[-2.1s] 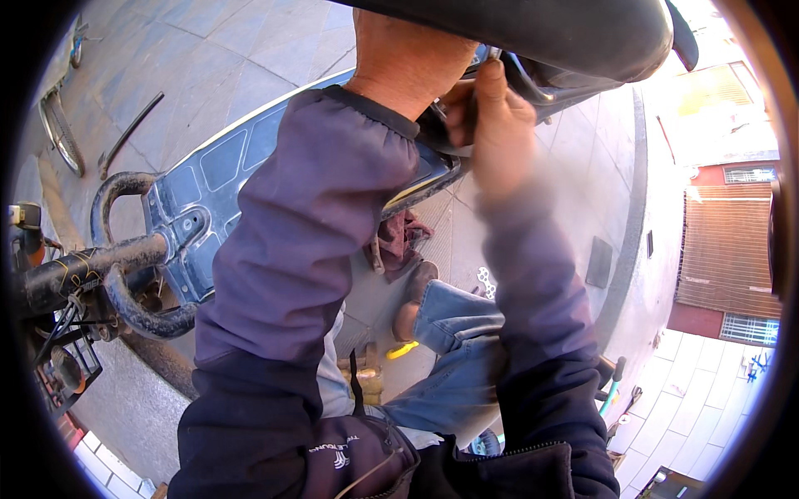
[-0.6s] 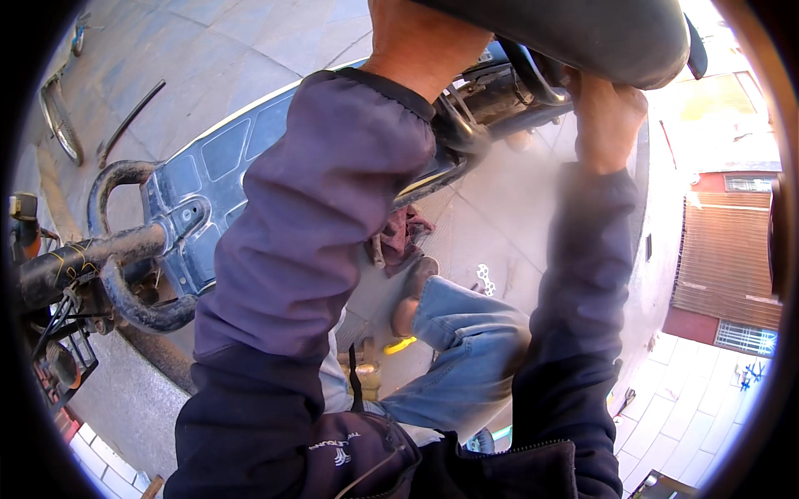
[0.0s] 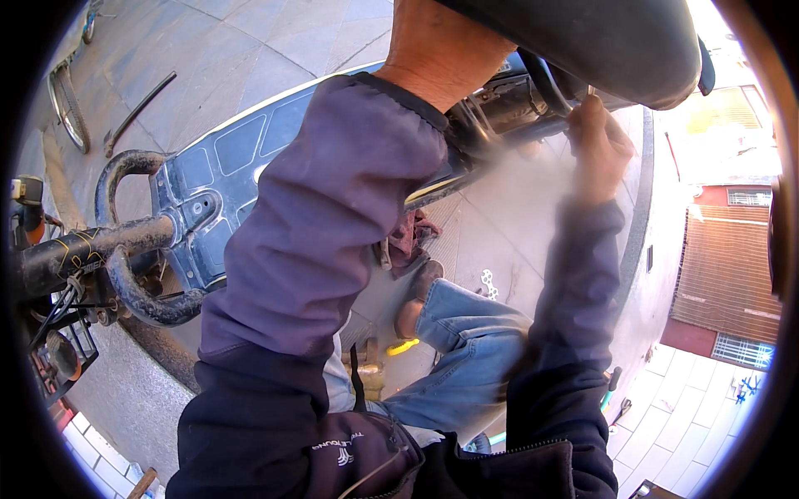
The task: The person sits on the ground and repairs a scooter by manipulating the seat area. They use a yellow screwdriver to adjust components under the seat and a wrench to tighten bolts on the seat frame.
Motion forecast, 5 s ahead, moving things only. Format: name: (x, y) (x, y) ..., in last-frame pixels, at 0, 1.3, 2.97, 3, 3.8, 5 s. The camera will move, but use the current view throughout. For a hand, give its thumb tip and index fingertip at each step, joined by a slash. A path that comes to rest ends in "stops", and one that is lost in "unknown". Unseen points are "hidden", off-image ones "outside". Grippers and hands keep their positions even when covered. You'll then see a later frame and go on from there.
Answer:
silver metal wrench: (591, 92) (549, 85) (538, 74) (539, 74) (538, 71) (554, 79)
left hand: (517, 32)/outside (520, 39)/(527, 0) (531, 46)/(540, 13) (532, 45)/(540, 12) (534, 40)/(541, 8) (553, 33)/(556, 3)
right hand: (594, 93)/(571, 112) (545, 96)/(519, 115) (536, 77)/(500, 95) (537, 75)/(501, 93) (533, 72)/(501, 86) (575, 71)/(543, 78)

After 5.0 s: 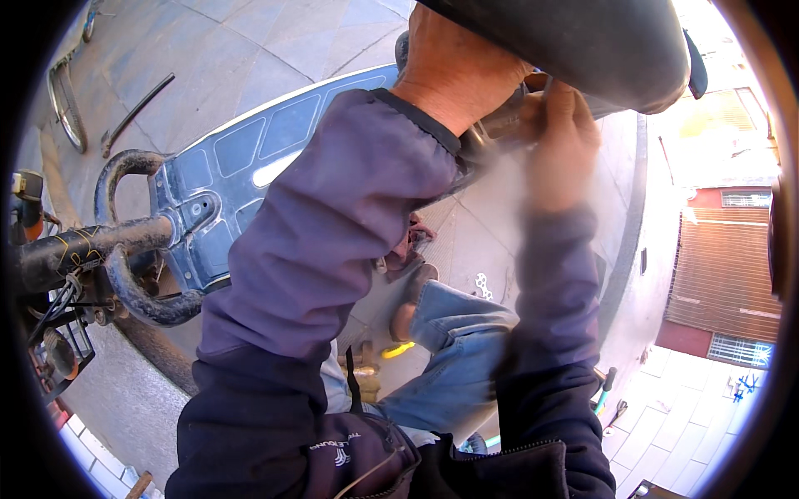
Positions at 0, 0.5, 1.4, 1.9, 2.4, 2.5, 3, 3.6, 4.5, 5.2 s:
silver metal wrench: (548, 85) hidden hidden (565, 87) (536, 89) (569, 100) (552, 97) hidden hidden hidden
left hand: (548, 41)/(552, 11) (550, 33)/(553, 3) (548, 32)/(551, 4) (533, 47)/(542, 18) (534, 36)/(541, 10) (522, 31)/(529, 3) (484, 32)/(490, 9) (455, 46)/(464, 19) (445, 48)/(466, 11) (430, 50)/(445, 14)
right hand: (569, 77)/(537, 84) (584, 74)/(586, 68) (609, 86)/(614, 81) (561, 95)/(544, 107) (540, 106)/(496, 118) (564, 110)/(522, 121) (561, 110)/(539, 133) (572, 87)/(560, 92) (573, 96)/(566, 100) (584, 83)/(584, 85)

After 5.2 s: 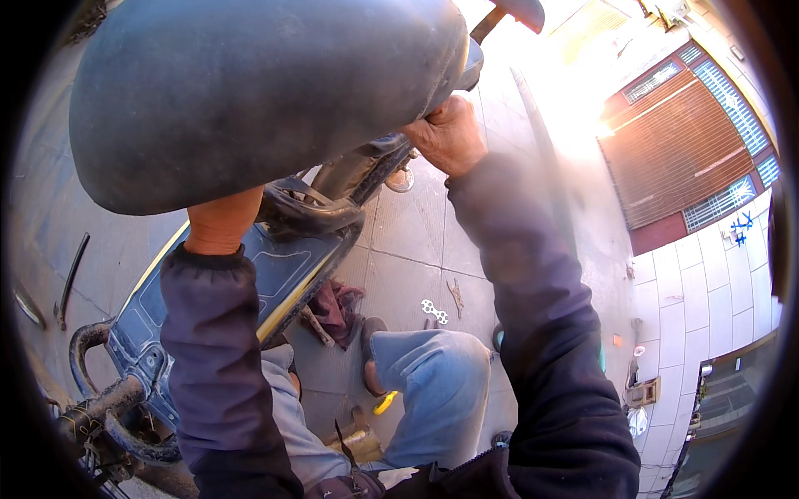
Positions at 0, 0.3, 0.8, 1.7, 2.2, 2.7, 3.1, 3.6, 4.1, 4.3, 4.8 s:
silver metal wrench: hidden hidden hidden (322, 162) hidden hidden hidden hidden (314, 168) (308, 168) (304, 173)
left hand: (251, 156)/(246, 120) (260, 150)/(253, 113) (270, 142)/(260, 108) (266, 147)/(263, 118) (272, 143)/(268, 113) (276, 147)/(273, 114) (267, 146)/(265, 121) (268, 140)/(270, 111) (267, 142)/(267, 123) (267, 143)/(268, 126) (267, 148)/(270, 125)
right hand: (382, 111)/(391, 107) (384, 99)/(407, 98) (382, 101)/(403, 101) (322, 163)/(315, 208) (371, 111)/(384, 111) (340, 149)/(348, 165) (349, 148)/(344, 171) (353, 150)/(339, 191) (323, 170)/(298, 218) (317, 172)/(289, 217) (310, 180)/(280, 221)

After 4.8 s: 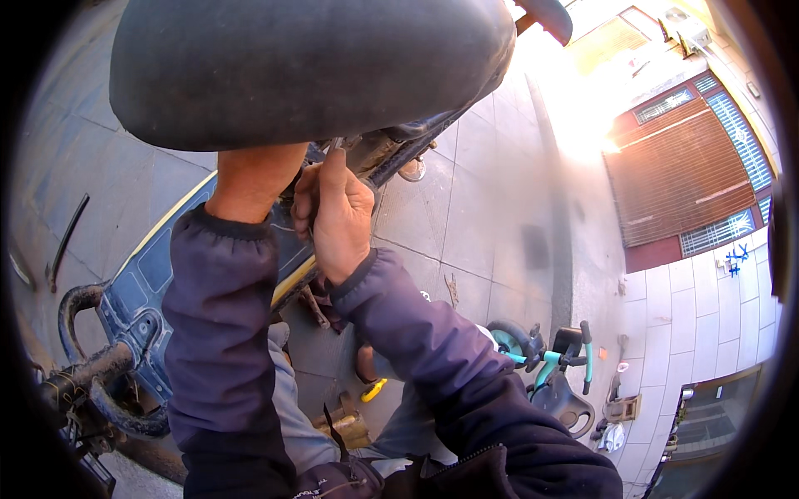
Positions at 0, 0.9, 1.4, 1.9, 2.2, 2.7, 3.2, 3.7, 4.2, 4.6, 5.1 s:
left hand: (300, 116)/(306, 93) (308, 118)/(309, 102) (310, 112)/(307, 96) (301, 111)/(294, 92) (306, 114)/(300, 94) (308, 110)/(303, 86) (314, 110)/(321, 86) (309, 108)/(317, 84) (309, 108)/(321, 78) (311, 107)/(319, 72) (308, 110)/(321, 82)
right hand: (342, 152)/(304, 191) (326, 146)/(292, 189) (323, 141)/(277, 184) (311, 137)/(260, 184) (337, 142)/(301, 186) (359, 128)/(346, 158) (364, 110)/(346, 129) (371, 103)/(354, 121) (366, 104)/(342, 126) (380, 95)/(366, 113) (364, 103)/(337, 134)

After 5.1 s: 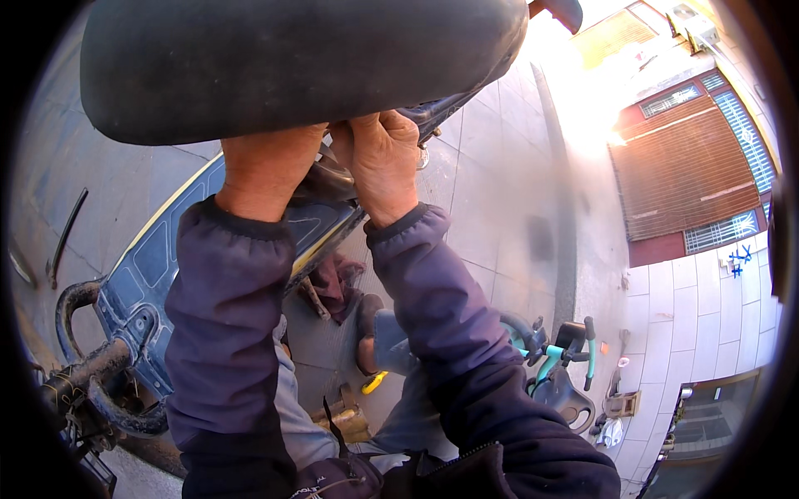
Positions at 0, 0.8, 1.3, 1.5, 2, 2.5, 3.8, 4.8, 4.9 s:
left hand: (305, 96)/(319, 66) (324, 92)/(315, 82) (303, 91)/(303, 71) (312, 89)/(313, 67) (303, 93)/(310, 72) (288, 98)/(297, 73) (313, 96)/(317, 63) stops
right hand: (364, 87)/(335, 121) (347, 101)/(303, 140) (384, 97)/(342, 138) (394, 101)/(359, 142) (387, 87)/(363, 115) (383, 86)/(376, 99) (392, 80)/(386, 88) (378, 90)/(370, 101) (373, 94)/(360, 107)

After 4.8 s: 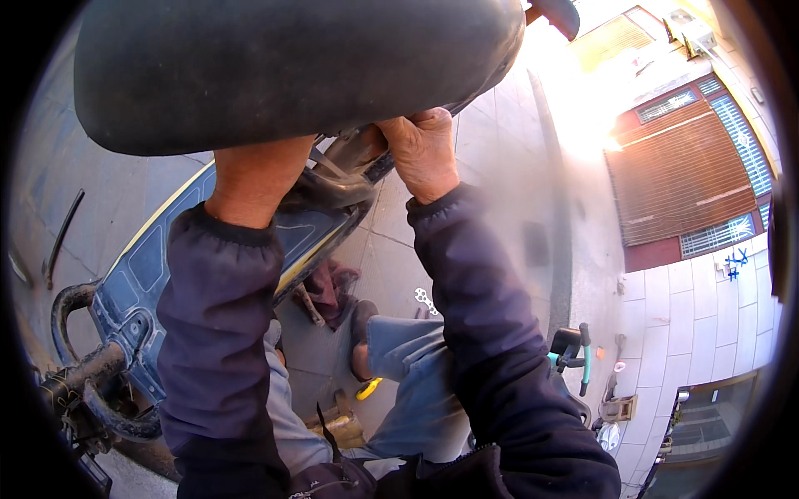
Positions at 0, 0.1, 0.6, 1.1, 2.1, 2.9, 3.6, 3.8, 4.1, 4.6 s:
left hand: (299, 108)/(307, 71) (304, 108)/(312, 74) (306, 111)/(314, 78) (277, 103)/(282, 78) (284, 107)/(294, 76) (278, 105)/(282, 79) (299, 99)/(301, 67) (298, 102)/(301, 69) (301, 104)/(307, 74) (297, 99)/(306, 73)
right hand: (374, 99)/(365, 109) (369, 102)/(355, 115) (347, 115)/(297, 175) (383, 115)/(332, 173) unknown

